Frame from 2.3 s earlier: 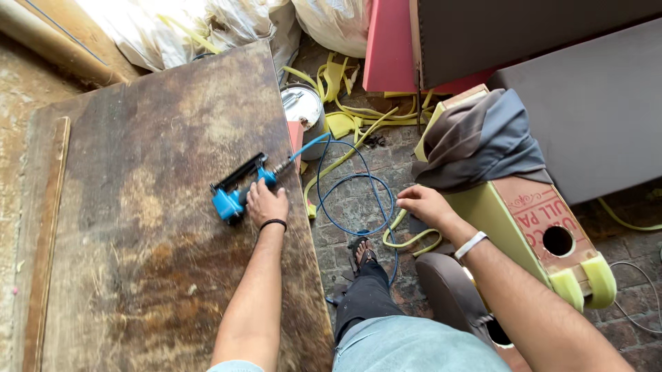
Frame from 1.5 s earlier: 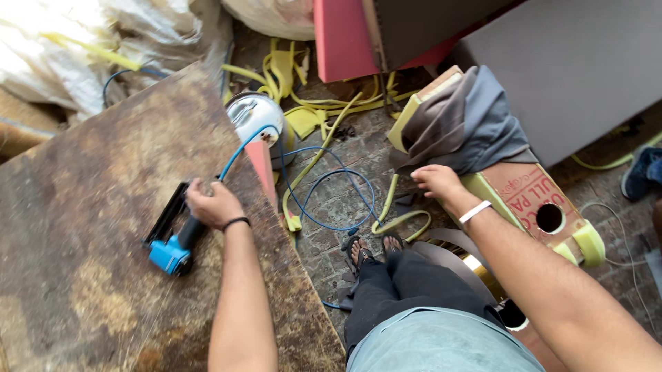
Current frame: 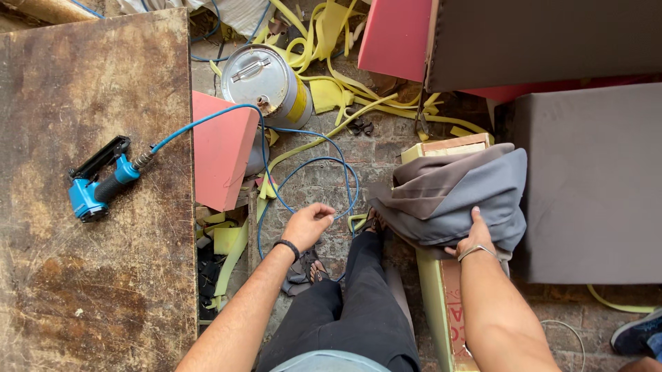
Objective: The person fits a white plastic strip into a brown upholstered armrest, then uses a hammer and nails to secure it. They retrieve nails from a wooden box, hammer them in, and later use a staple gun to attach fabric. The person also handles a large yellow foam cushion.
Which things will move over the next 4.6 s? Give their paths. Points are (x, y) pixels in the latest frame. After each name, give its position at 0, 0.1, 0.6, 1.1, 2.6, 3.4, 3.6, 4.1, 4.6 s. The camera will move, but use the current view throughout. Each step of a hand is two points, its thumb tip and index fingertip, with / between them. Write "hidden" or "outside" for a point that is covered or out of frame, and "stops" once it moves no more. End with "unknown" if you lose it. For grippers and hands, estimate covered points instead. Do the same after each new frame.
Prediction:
blue-grey fabric piece: (468, 196) (469, 196) (414, 122) outside outside stops
brown fabric piece: (398, 215) (398, 215) (398, 215) (398, 215) (398, 215) (472, 184) (460, 179) (108, 260) outside
left hand: (331, 220)/(331, 213) (325, 226)/(325, 219) (295, 221)/(304, 207) outside/(29, 362) (164, 276)/(147, 263) (317, 240)/(323, 229) (299, 241)/(303, 230) (57, 330)/(81, 293) outside
right hand: (474, 205)/(465, 225) (477, 201)/(468, 216) (399, 188)/(381, 163) (68, 365)/(70, 365) (237, 226)/(239, 221) (480, 183)/(482, 190) (447, 185)/(445, 179) (174, 339)/(171, 340) outside

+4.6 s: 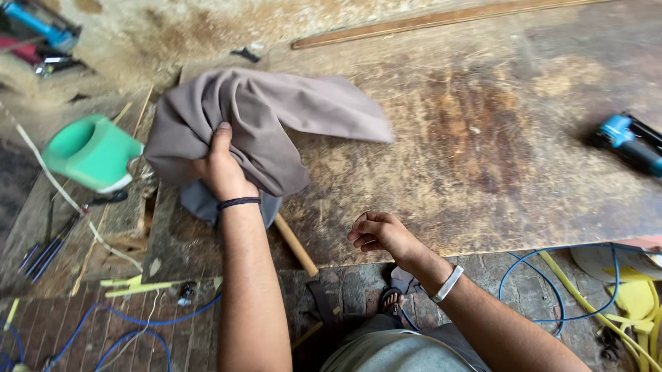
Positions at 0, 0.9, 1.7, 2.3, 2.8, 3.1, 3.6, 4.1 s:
left hand: (229, 127)/(215, 116) (538, 225)/(542, 221) outside outside outside outside outside outside
right hand: (359, 224)/(354, 231) (567, 328)/(559, 325) outside outside outside outside outside unknown

